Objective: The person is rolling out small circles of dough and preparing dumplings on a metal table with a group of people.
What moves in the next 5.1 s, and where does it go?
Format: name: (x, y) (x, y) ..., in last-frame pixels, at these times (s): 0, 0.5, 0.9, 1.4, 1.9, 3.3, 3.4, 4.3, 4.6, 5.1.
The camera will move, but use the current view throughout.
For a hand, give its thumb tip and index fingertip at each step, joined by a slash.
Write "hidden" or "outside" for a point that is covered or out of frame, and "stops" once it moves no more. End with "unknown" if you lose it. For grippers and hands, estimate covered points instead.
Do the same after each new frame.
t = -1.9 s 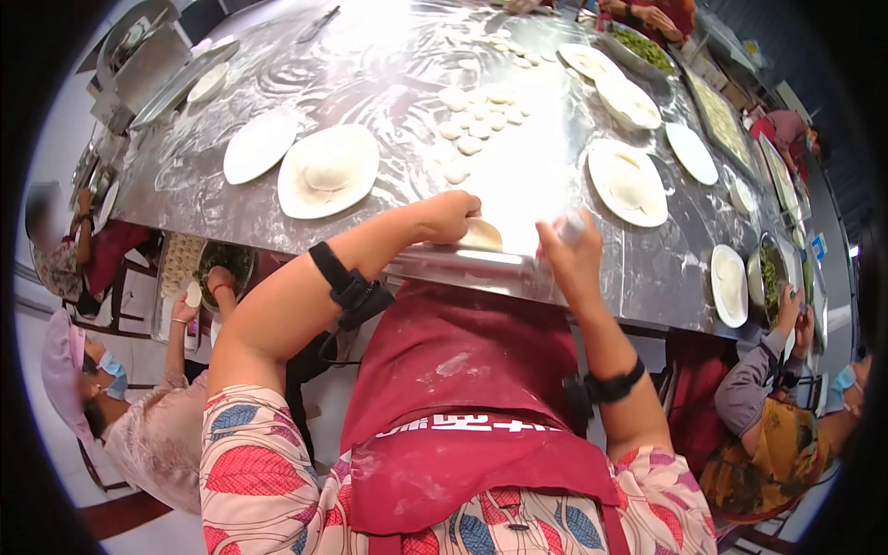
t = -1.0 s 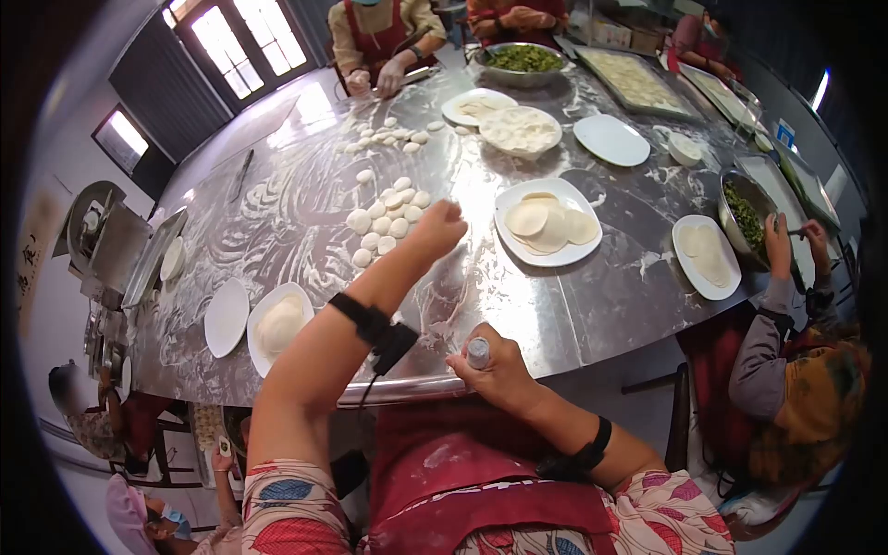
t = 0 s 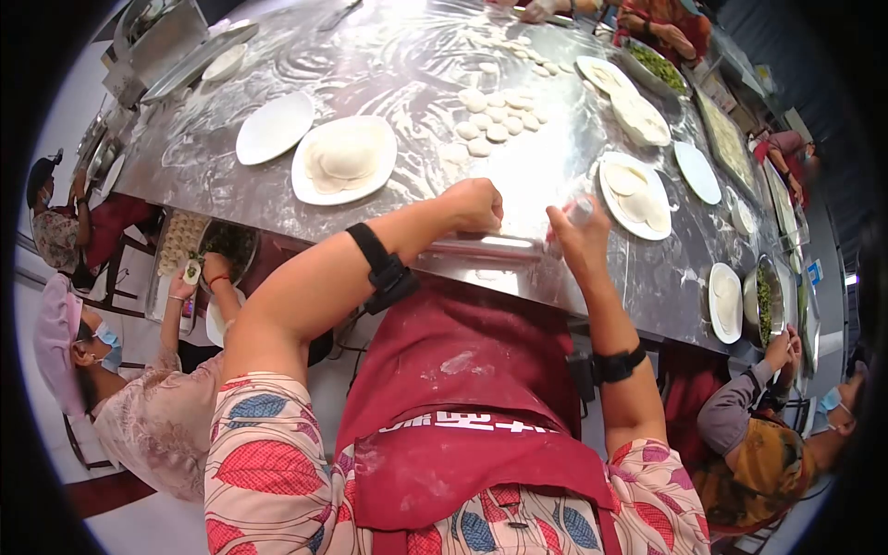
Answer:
metal rolling pin with upright handle: (479, 250) (475, 257) (484, 249) (482, 253) (481, 264) (476, 268) (473, 263) (478, 267) (479, 238) (504, 275)
round dough wrapper: hidden (487, 231) (491, 232) (497, 233) (499, 241) (498, 236) (495, 236) (496, 240) (496, 225) (627, 208)
left hand: (494, 226)/(492, 221) (488, 225)/(485, 220) (499, 228)/(496, 224) (491, 223)/(491, 217) (488, 228)/(487, 222) (489, 229)/(490, 219) (483, 230)/(486, 223) (490, 225)/(490, 224) (494, 220)/(485, 220) (632, 185)/(624, 187)
right hand: (550, 209)/(564, 215) (552, 229)/(566, 234) (552, 208)/(565, 213) (554, 218)/(569, 224) (553, 244)/(569, 246) (553, 245)/(567, 248) (554, 237)/(567, 239) (552, 248)/(567, 253) (549, 198)/(564, 203) (548, 260)/(563, 262)

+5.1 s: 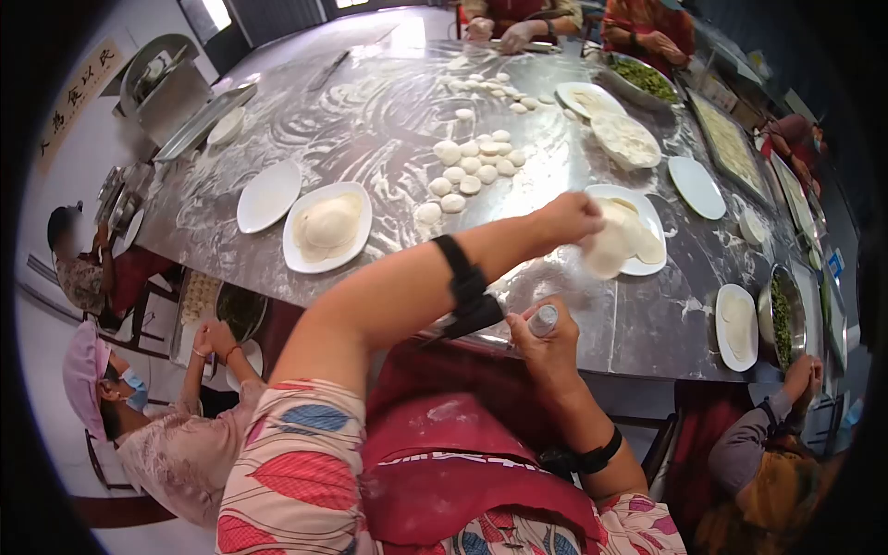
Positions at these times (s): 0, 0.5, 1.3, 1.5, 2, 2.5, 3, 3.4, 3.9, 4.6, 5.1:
metal rolling pin with upright handle: (465, 337) (446, 331) (423, 323) (431, 324) (434, 326) (446, 300) (446, 311) (443, 313) (442, 325) (449, 295) (449, 300)
round dough wrapper: (606, 247) (627, 242) stops
round dough wrapper: (427, 214) (427, 214) (427, 214) (430, 207) (435, 246) (450, 267) (466, 290) (470, 292) (476, 296) (484, 276) (490, 276)
left hand: (605, 224)/(598, 226) (500, 243)/(495, 235) (394, 208)/(388, 202) (433, 212)/(419, 202) (445, 242)/(436, 223) (471, 280)/(471, 274) (469, 281)/(471, 277) (460, 282)/(463, 277) (463, 285)/(465, 279) (478, 275)/(473, 271) (480, 276)/(477, 274)
right hand: (510, 319)/(527, 319) (513, 310)/(530, 315) (513, 306)/(529, 310) (513, 310)/(528, 312) (512, 309)/(529, 311) (513, 261)/(527, 264) (514, 280)/(528, 283) (513, 271)/(527, 273) (515, 294)/(531, 299) (509, 244)/(524, 243) (510, 249)/(525, 250)

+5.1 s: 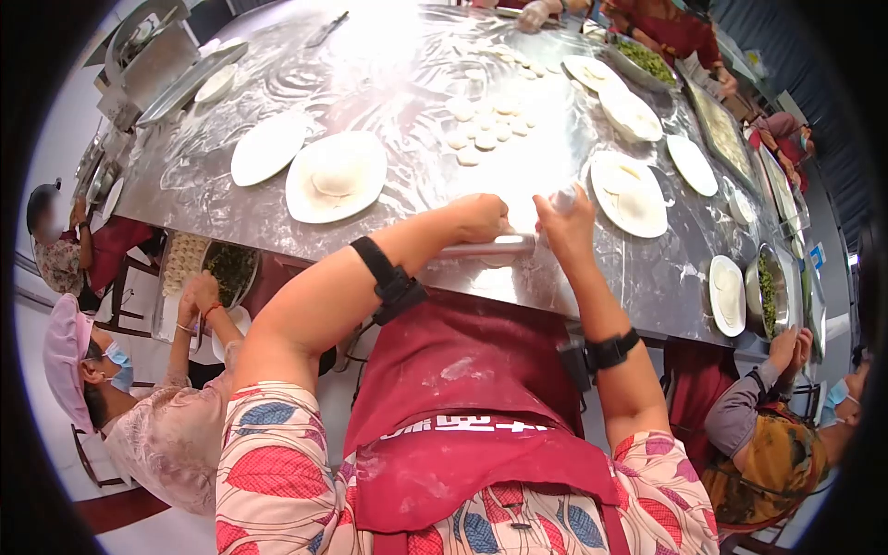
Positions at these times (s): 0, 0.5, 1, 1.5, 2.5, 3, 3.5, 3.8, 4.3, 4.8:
metal rolling pin with upright handle: (475, 248) (474, 253) (473, 258) (474, 256) (486, 276) (470, 275) (474, 262) (468, 272) (471, 267) (472, 255)
round dough wrapper: (505, 230) (508, 234) (504, 240) (490, 240) (635, 206) stops
round dough wrapper: (468, 155) (468, 155) (468, 155) (468, 155) (477, 212) (482, 245) (484, 246) (485, 248) (488, 248) (494, 236)
left hand: (502, 227)/(497, 226) (503, 231)/(498, 226) (497, 229)/(496, 227) (485, 233)/(478, 230) (483, 208)/(495, 184) (492, 239)/(482, 224) (488, 238)/(488, 234) (479, 237)/(477, 235) (483, 242)/(483, 237) (480, 233)/(482, 230)
right hand: (538, 200)/(551, 202) (539, 206)/(553, 206) (542, 217)/(556, 219) (542, 220)/(558, 223) (542, 263)/(560, 265) (541, 252)/(557, 259) (541, 220)/(555, 226) (543, 238)/(556, 241) (543, 231)/(556, 234) (539, 209)/(554, 215)

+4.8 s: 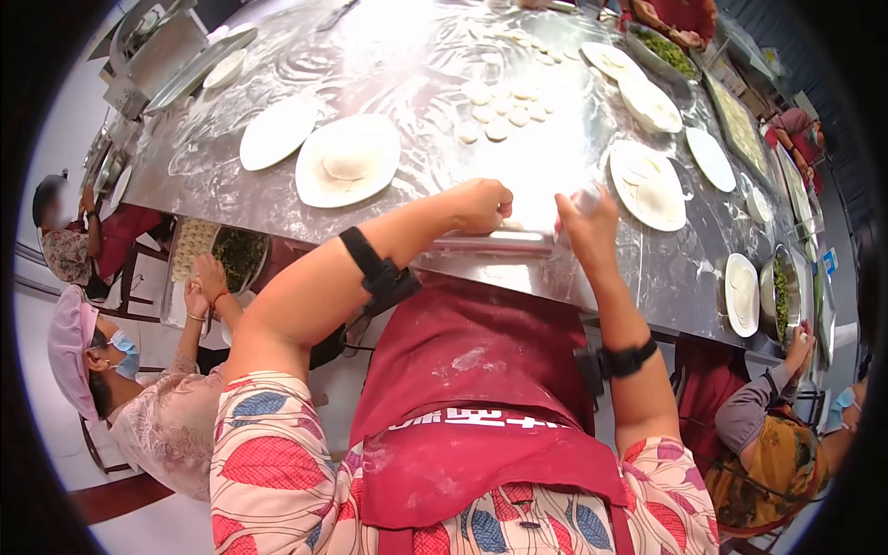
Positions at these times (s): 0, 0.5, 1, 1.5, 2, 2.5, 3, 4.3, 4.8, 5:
metal rolling pin with upright handle: (488, 243) (492, 235) (500, 235) (505, 231) (507, 233) (510, 226) (492, 230) (512, 258) (502, 253) (489, 260)
round dough wrapper: (511, 223) (512, 216) hidden hidden hidden hidden (509, 235) (640, 171) stops
left hand: (496, 220)/(498, 216) (512, 224)/(493, 214) (505, 212)/(506, 211) (505, 212)/(504, 213) (507, 213)/(503, 212) (532, 229)/(511, 216) (514, 210)/(509, 207) (634, 130)/(625, 122) (544, 157)/(553, 129) (525, 188)/(539, 167)
right hand: (558, 197)/(573, 204) (560, 187)/(570, 198) (553, 181)/(561, 194) (556, 185)/(564, 198) (556, 180)/(566, 190) (559, 194)/(562, 193) (552, 179)/(567, 182) (562, 249)/(577, 253) stops

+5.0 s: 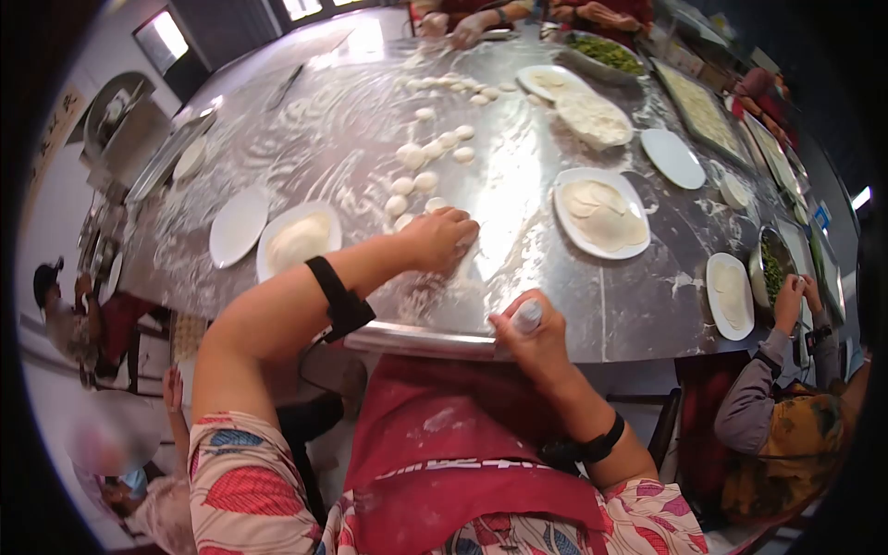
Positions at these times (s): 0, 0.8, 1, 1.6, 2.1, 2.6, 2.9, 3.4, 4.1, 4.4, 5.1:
metal rolling pin with upright handle: (422, 341) (422, 347) (429, 330) (432, 332) (429, 336) (427, 343) (430, 317) (428, 333) (429, 326) (425, 345) (444, 345)
round dough wrapper: hidden (457, 291) (458, 291) (461, 294) (463, 295) (466, 296) (475, 282) (468, 293) (472, 290) (464, 297) (495, 272)
left hand: (462, 252)/(474, 227) (444, 292)/(444, 284) (451, 300)/(453, 295) (457, 301)/(460, 296) (446, 298)/(447, 291) (435, 297)/(436, 292) (449, 288)/(449, 286) (442, 292)/(441, 288) (448, 297)/(448, 290) (443, 295)/(445, 289) (514, 254)/(508, 253)
right hand: (494, 317)/(511, 318) (491, 313)/(508, 318) (487, 278)/(503, 280) (490, 284)/(506, 284) (490, 298)/(506, 298) (494, 308)/(511, 310) (486, 264)/(502, 261) (494, 295)/(511, 292) (491, 281)/(509, 279) (493, 309)/(511, 308) (495, 323)/(516, 316)

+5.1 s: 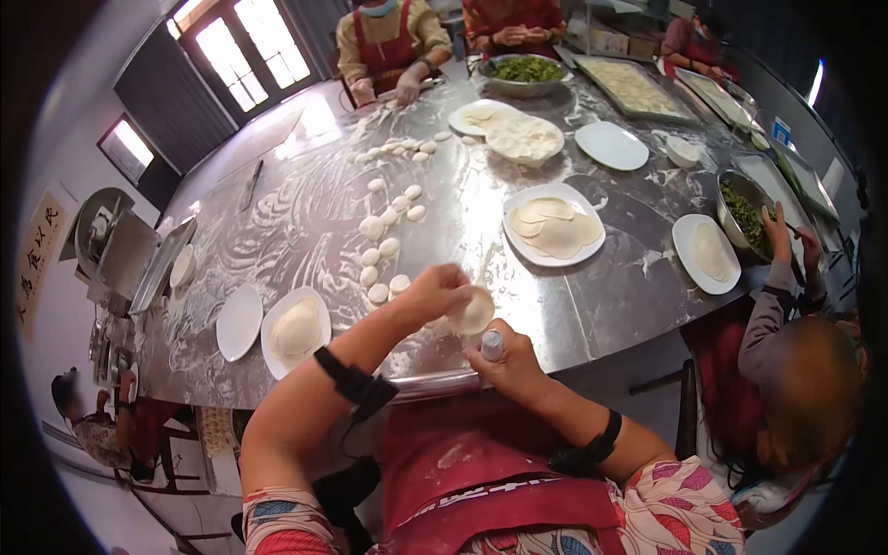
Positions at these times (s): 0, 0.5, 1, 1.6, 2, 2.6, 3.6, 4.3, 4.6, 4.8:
metal rolling pin with upright handle: (427, 384) (421, 384) (420, 384) (420, 369) (427, 363) (422, 363) (425, 383) (407, 387) (417, 380) (442, 384)
round dough wrapper: (472, 309) (559, 226) stops
round dough wrapper: (411, 307) (411, 307) (456, 311) hidden hidden hidden (457, 324) (158, 328) (409, 303) (461, 306)
left hand: (472, 290)/(467, 291) (436, 278)/(439, 269) (438, 323)/(427, 308) (429, 344)/(429, 338) (424, 340)/(428, 335) (430, 339)/(428, 333) (428, 344)/(422, 340) (148, 354)/(148, 356) (372, 336)/(374, 336) (434, 334)/(432, 323)
right hand: (467, 354)/(484, 343) (467, 352)/(481, 336) (469, 337)/(478, 339) (447, 309)/(462, 311) (449, 302)/(460, 303) (449, 306)/(462, 304) (460, 329)/(473, 329) (459, 335)/(471, 332) stops

